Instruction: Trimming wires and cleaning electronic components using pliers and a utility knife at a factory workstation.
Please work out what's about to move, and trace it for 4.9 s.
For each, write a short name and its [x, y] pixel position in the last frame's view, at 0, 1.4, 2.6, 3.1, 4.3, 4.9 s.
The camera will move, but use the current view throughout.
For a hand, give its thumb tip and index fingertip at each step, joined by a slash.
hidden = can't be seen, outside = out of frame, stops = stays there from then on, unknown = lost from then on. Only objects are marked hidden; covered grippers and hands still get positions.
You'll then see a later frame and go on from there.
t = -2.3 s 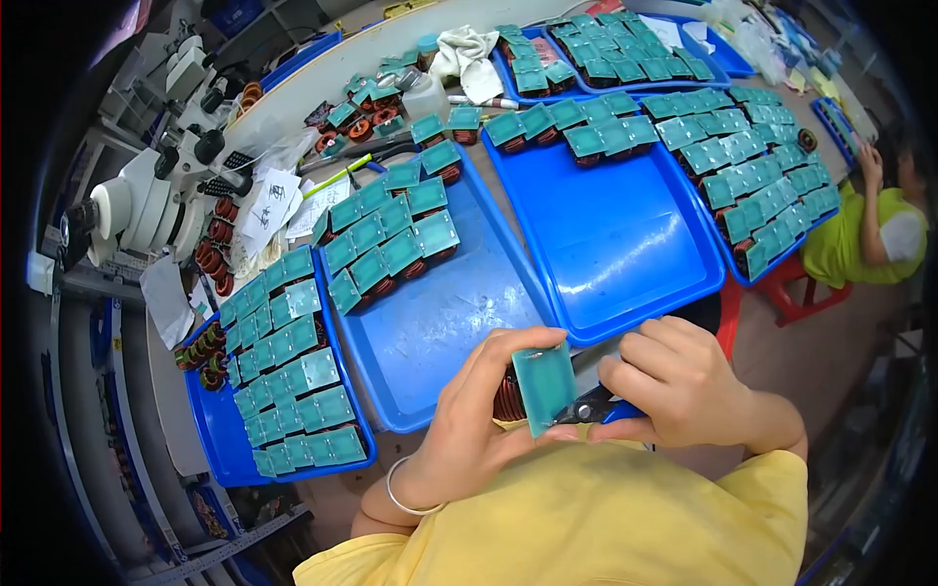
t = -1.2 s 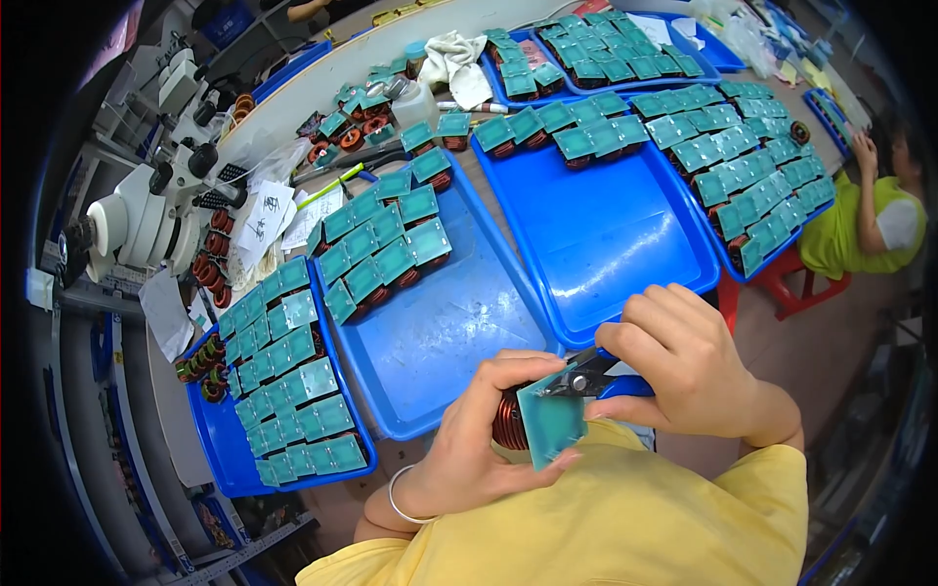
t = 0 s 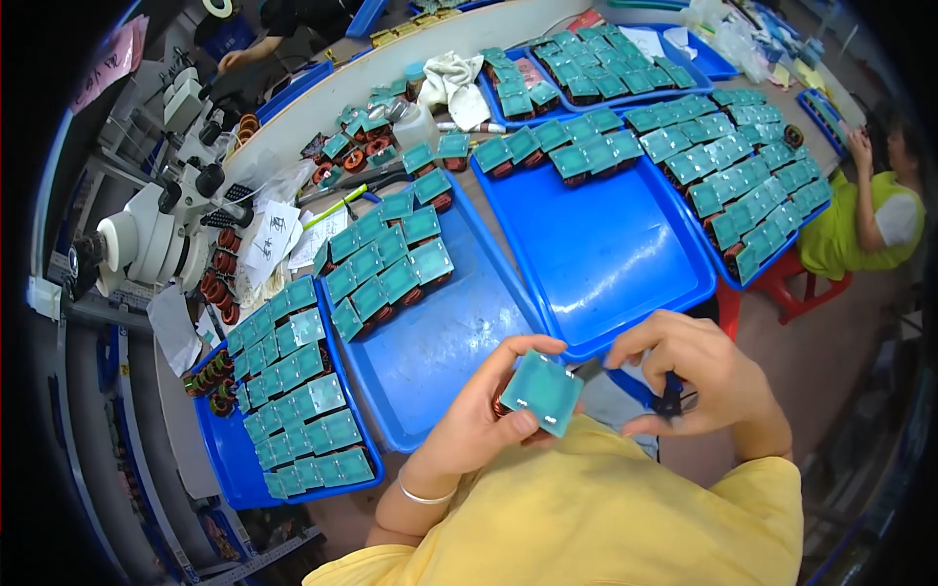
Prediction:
blue-handled cutting pliers: [667, 398] [590, 269] [594, 292] [585, 322] [593, 369] [587, 367]
green board with copper coil: [541, 393] [541, 175] stops
green board with copper coil: [431, 262] [430, 262] [443, 335] [441, 330] [435, 365] [444, 393]
left hand: [543, 419]/[556, 352] [446, 284]/[419, 249] [528, 373]/[481, 284] [441, 347]/[462, 285] [518, 410]/[479, 321] [531, 412]/[472, 359]
right hand: [625, 420]/[653, 383] [556, 188]/[540, 155] [588, 308]/[586, 280] [575, 351]/[569, 297] [566, 398]/[566, 343] [537, 408]/[529, 377]

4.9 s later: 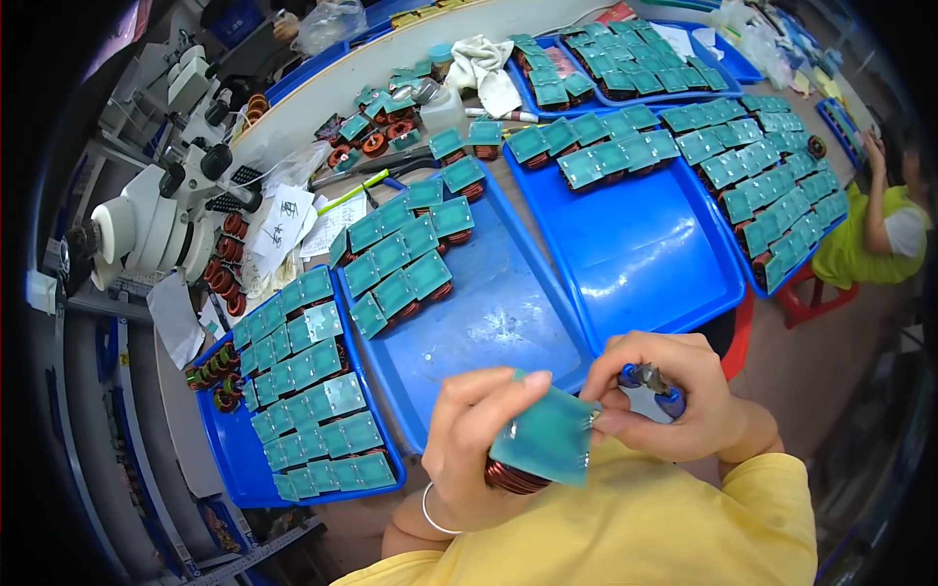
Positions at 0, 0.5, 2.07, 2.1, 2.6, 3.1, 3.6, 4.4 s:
blue-handled cutting pliers: [649, 382] [643, 391] [612, 374] [613, 369] [606, 316] [577, 324] [575, 315] [734, 439]
green board with copper coil: [544, 435] [532, 427] [499, 377] [498, 371] [511, 318] [507, 324] [509, 318] [519, 376]
left hand: [584, 426]/[542, 379] [581, 421]/[525, 358] [562, 397]/[464, 331] [559, 392]/[466, 326] [543, 331]/[500, 297] [528, 333]/[497, 310] [528, 329]/[501, 302] [513, 412]/[512, 329]
right hand: [594, 424]/[590, 393] [590, 417]/[585, 394] [578, 391]/[568, 371] [577, 389]/[568, 368] [597, 321]/[603, 307] [573, 340]/[587, 317] [574, 333]/[587, 312] [667, 430]/[690, 397]

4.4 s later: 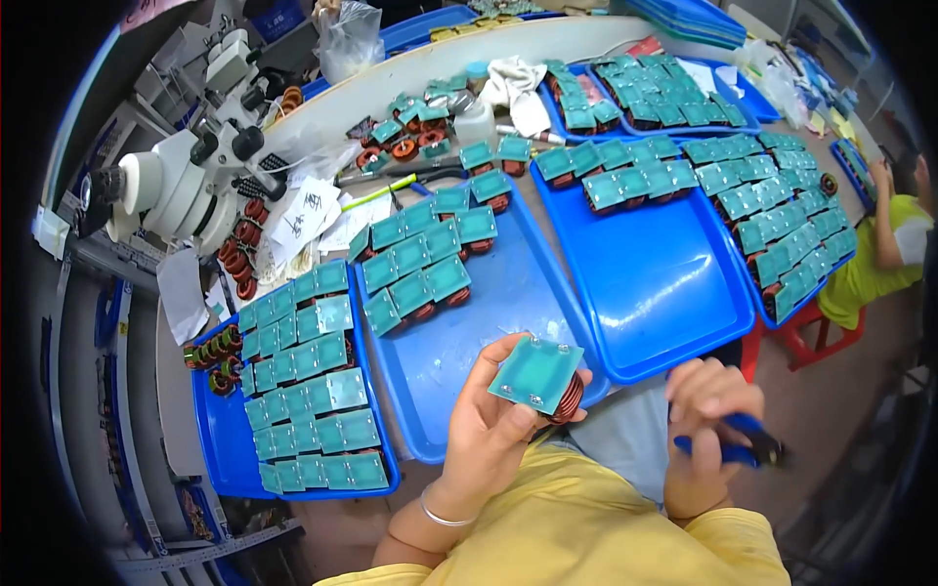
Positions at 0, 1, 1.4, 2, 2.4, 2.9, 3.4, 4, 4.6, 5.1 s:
blue-handled cutting pliers: [747, 445] [618, 374] [627, 330] [661, 333] [619, 312] [620, 304] stops
yellow utility knife: hidden hidden hidden hidden hidden hidden hidden [547, 122] [580, 396] [597, 456]
green board with copper coil: [536, 375] [516, 424] [539, 397] [568, 421] [519, 373] [530, 378] [539, 383] [533, 379] [493, 386] [530, 430]
left hand: [531, 407]/[531, 332] [558, 433]/[473, 410] [561, 441]/[477, 326] [601, 495]/[454, 332] [522, 395]/[510, 330] [539, 395]/[527, 357] [550, 401]/[535, 361] [542, 392]/[532, 359] [535, 416]/[490, 352] [575, 456]/[527, 385]
right hand: [681, 437]/[706, 403] [559, 416]/[544, 389] [586, 369]/[561, 362] [614, 384]/[591, 368] [601, 341]/[604, 306] [560, 182]/[561, 172] [553, 150]/[553, 141] [533, 117]/[533, 104] [570, 416]/[549, 376] [588, 473]/[567, 436]

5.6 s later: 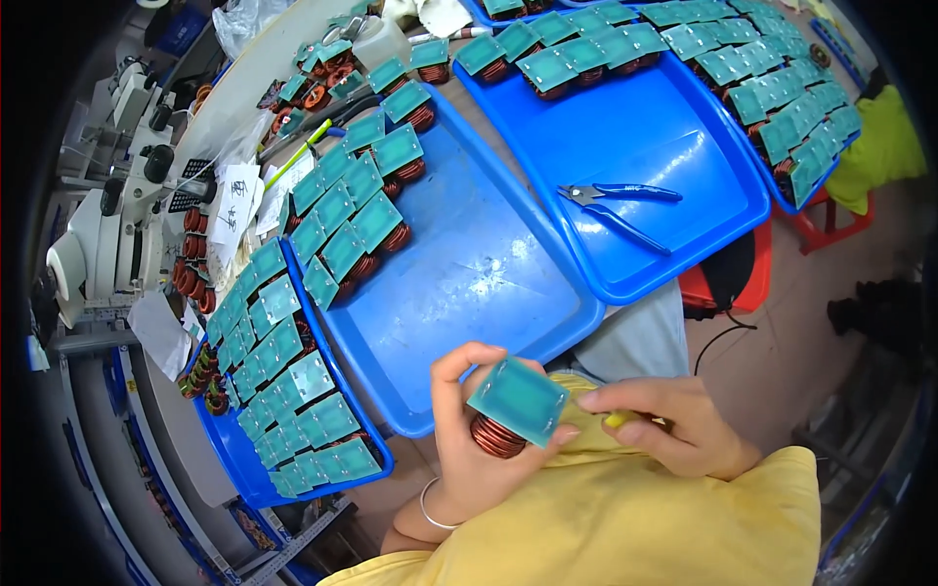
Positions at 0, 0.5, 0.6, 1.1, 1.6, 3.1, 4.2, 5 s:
yellow utility knife: [621, 419] [661, 374] [615, 427] hidden hidden [595, 433] [476, 338] [476, 329]
green board with copper coil: [517, 401] [523, 433] [520, 424] hidden hidden [507, 395] [308, 416] [218, 420]
left hand: [576, 431]/[495, 354] [583, 445]/[494, 390] [583, 439]/[491, 382] [565, 388]/[502, 328] [566, 363]/[504, 300] [574, 420]/[471, 339] [344, 424]/[302, 384] [204, 417]/[211, 420]
right hand: [618, 433]/[585, 399] [659, 383]/[647, 341] [617, 438]/[587, 408] [586, 422]/[551, 382] [615, 412]/[581, 379] [610, 424]/[572, 398] [522, 308]/[494, 281] [525, 303]/[501, 277]

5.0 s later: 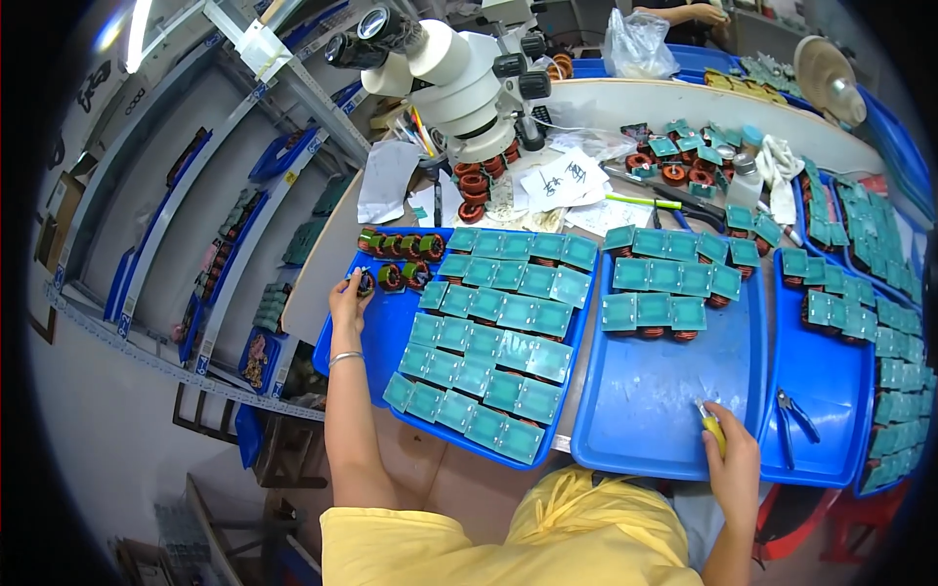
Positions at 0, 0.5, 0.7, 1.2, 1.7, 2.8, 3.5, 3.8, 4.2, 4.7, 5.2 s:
blue-handled cutting pliers: [790, 412] [790, 412] [790, 412] [790, 412] [788, 407] [788, 501] [740, 518] [742, 523] [740, 534] [735, 541] [738, 561]
green board with copper coil: [362, 283] [368, 265] [371, 266] [382, 269] stops
green board with copper coil: [619, 312] [619, 312] [619, 312] [617, 309] [696, 432] [738, 477] [723, 472] [722, 480] [725, 494] [734, 507] [744, 527]
left hand: [357, 269]/[354, 276] [374, 259]/[358, 256] [399, 226]/[392, 216] [611, 334]/[616, 290] [694, 466]/[682, 378] [715, 521]/[737, 429] [718, 523]/[743, 432] [715, 535]/[743, 441] [719, 538]/[753, 459] [717, 546]/[759, 478] [717, 567]/[767, 496]
right hand: [713, 435]/[714, 409] [712, 438]/[717, 411] [703, 437]/[709, 409] [715, 443]/[724, 410] [780, 434]/[803, 404] [719, 511]/[789, 471] [717, 539]/[761, 500] [717, 544]/[763, 504] [716, 553]/[768, 510] [711, 554]/[754, 525] [715, 575]/[761, 543]

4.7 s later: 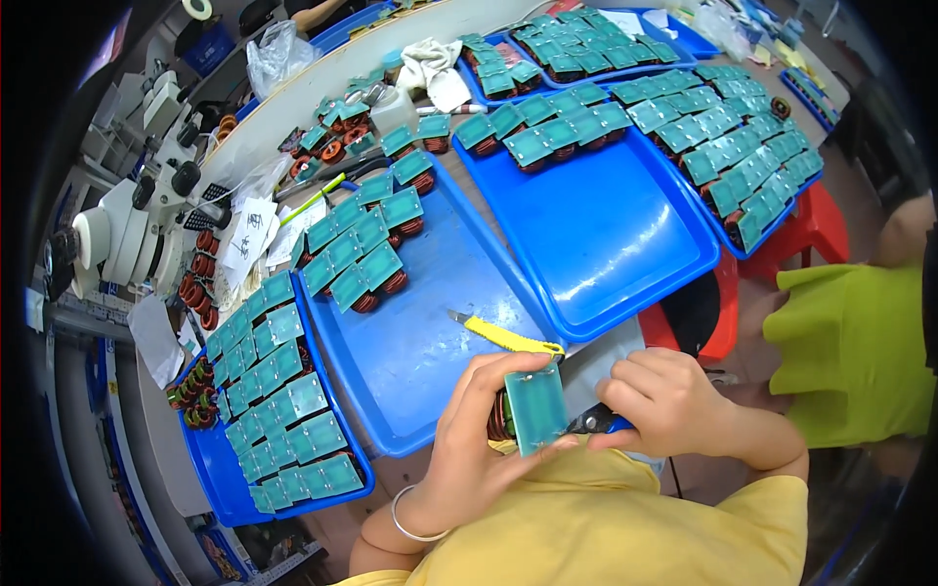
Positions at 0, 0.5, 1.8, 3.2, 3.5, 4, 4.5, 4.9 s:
blue-handled cutting pliers: [602, 422] [614, 445] [621, 411] [677, 412] [715, 403] [644, 380] [508, 163] [505, 219]
green board with copper coil: [535, 409] [568, 421] [569, 444] [679, 427] [693, 393] [615, 390] [490, 157] [482, 152]
green board with copper coil: [380, 265] [380, 265] [380, 265] [380, 265] [380, 265] [380, 265] [380, 265] [396, 278]
left hand: [572, 448]/[539, 361] [592, 468]/[567, 371] [583, 484]/[566, 398] [659, 463]/[674, 386] [691, 423]/[664, 378] [606, 391]/[611, 374] [403, 284]/[362, 252] [418, 297]/[386, 261]
right hand: [585, 451]/[609, 393] [600, 475]/[627, 409] [611, 434]/[642, 383] [670, 433]/[702, 392] [701, 430]/[712, 399] [625, 424]/[633, 369] [518, 176]/[496, 146] [501, 251]/[500, 219]

